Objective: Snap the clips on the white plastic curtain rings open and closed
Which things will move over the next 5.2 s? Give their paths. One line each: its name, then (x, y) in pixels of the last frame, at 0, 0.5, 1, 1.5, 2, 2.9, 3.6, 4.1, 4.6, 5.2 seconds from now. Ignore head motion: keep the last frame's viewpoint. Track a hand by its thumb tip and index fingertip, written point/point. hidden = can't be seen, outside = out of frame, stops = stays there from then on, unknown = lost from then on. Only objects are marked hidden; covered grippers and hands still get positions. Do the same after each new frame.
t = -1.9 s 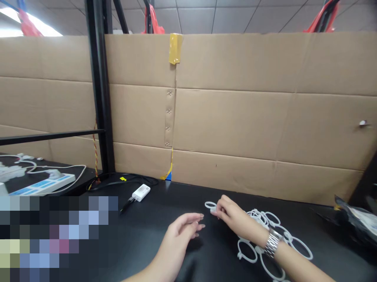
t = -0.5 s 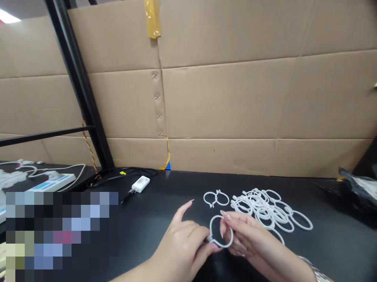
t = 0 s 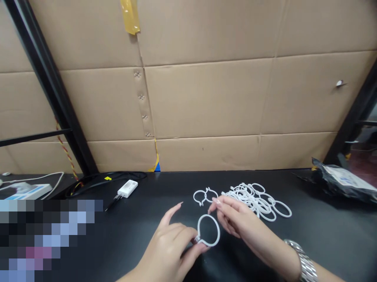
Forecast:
small white plastic curtain ring: (209, 230) (210, 228) (206, 229) (204, 232) (209, 247) (215, 271) (212, 254) (213, 266) (211, 252) (212, 254)
left hand: (200, 240)/(201, 243) (204, 243)/(205, 251) (192, 233)/(201, 249) (189, 231)/(193, 248) (197, 242)/(200, 253) (201, 252)/(194, 277) (201, 248)/(201, 257) (200, 249)/(194, 273) (197, 240)/(196, 264) (198, 241)/(198, 265)
right hand: (215, 201)/(211, 214) (215, 239)/(210, 224) (210, 238)/(210, 238) (203, 249)/(201, 217) (205, 274)/(202, 244) outside/(215, 275) (206, 266)/(210, 262) (207, 275)/(213, 274) (201, 268)/(203, 261) (202, 271)/(206, 263)

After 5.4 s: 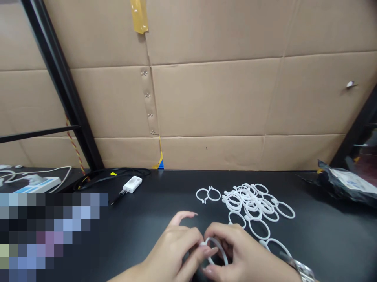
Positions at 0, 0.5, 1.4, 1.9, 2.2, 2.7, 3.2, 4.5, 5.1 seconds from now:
small white plastic curtain ring: (216, 252) (212, 241) hidden hidden hidden hidden hidden hidden hidden
small white plastic curtain ring: (214, 194) (214, 194) (212, 194) (214, 217) (215, 223) (211, 208) (202, 229) (214, 251) (216, 261)
left hand: (207, 245)/(204, 257) (206, 248)/(205, 250) (177, 190)/(200, 200) (178, 190)/(198, 200) (179, 191)/(197, 199) (188, 199)/(197, 203) (199, 208)/(210, 211) (205, 255)/(214, 235) (204, 248)/(214, 244)
right hand: (207, 275)/(210, 259) (212, 258)/(201, 230) (216, 201)/(215, 201) (210, 221)/(216, 218) (210, 231)/(217, 227) (216, 215)/(218, 223) (214, 240)/(212, 250) (208, 260)/(213, 256) (212, 258)/(210, 262)

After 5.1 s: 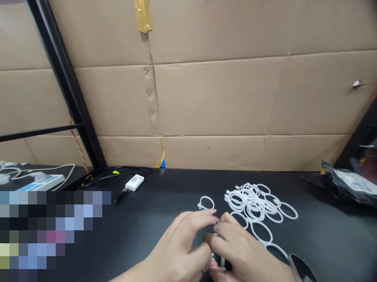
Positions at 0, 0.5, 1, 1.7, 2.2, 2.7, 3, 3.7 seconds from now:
small white plastic curtain ring: (219, 259) (218, 255) (224, 214) hidden hidden hidden hidden hidden
small white plastic curtain ring: (207, 203) (207, 203) (207, 203) (207, 203) (211, 209) (205, 224) (201, 232) (211, 244)
left hand: (206, 247)/(216, 243) (205, 238)/(201, 251) (200, 230)/(199, 232) (196, 221)/(202, 212) (195, 220)/(202, 210) (204, 222)/(208, 211) (199, 215)/(209, 214) (208, 239)/(218, 212)
right hand: (214, 257)/(211, 261) (216, 251)/(212, 257) (219, 216)/(217, 200) (213, 213)/(216, 208) (212, 213)/(216, 217) (209, 214)/(215, 225) (206, 223)/(210, 224) (203, 261)/(194, 239)

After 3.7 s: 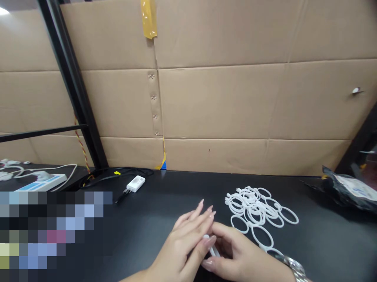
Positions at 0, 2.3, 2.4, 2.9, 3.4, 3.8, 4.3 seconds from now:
small white plastic curtain ring: (212, 247) (224, 233) (219, 224) (210, 250) (208, 256) (215, 247) (221, 223)
left hand: (209, 241)/(219, 215) (193, 211)/(203, 200) (197, 216)/(202, 200) (212, 252)/(214, 208) (212, 257)/(215, 214) (208, 237)/(210, 205) (192, 207)/(197, 199)
right hand: (204, 264)/(196, 241) (225, 259)/(229, 250) (210, 238)/(215, 232) (210, 262)/(212, 263) (208, 269)/(201, 269) (204, 259)/(207, 252) (222, 216)/(212, 191)

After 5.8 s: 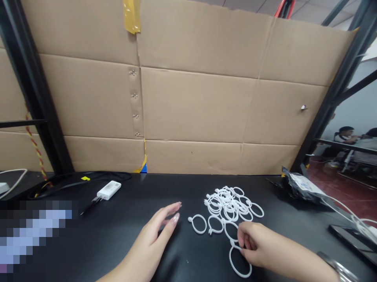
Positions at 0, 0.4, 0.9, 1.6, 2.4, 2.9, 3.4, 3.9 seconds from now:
small white plastic curtain ring: (199, 224) (199, 224) (197, 221) (197, 223) (185, 228) (185, 254) (187, 220) (179, 235)
large white plastic curtain ring: (240, 262) (245, 230) hidden hidden (251, 235) stops
left hand: (175, 216)/(180, 206) (176, 217)/(181, 206) (175, 216)/(180, 204) (176, 218)/(180, 203) (171, 213)/(175, 198) (171, 213)/(175, 198) (177, 228)/(183, 207) (177, 231)/(186, 220)
right hand: (250, 252)/(243, 249) (246, 219)/(241, 219) (203, 215)/(197, 214) (202, 215)/(200, 216) (184, 228)/(188, 238) (180, 236)/(189, 246) (191, 211)/(193, 225) (179, 234)/(176, 260)

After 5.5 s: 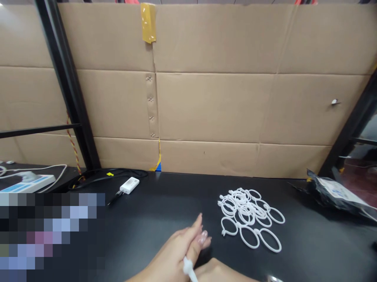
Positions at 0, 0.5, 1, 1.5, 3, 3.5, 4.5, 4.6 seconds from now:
small white plastic curtain ring: (191, 272) (194, 260) (185, 249) (179, 227) hidden (174, 201) stops
small white plastic curtain ring: hidden hidden hidden hidden (203, 227) (196, 228) (186, 216) (181, 215)
left hand: (199, 235)/(207, 210) (198, 237)/(205, 208) (190, 215)/(185, 195) (184, 207)/(185, 195) (179, 200)/(188, 194) (195, 226)/(203, 215) (183, 210)/(190, 209) (177, 207)/(184, 207)

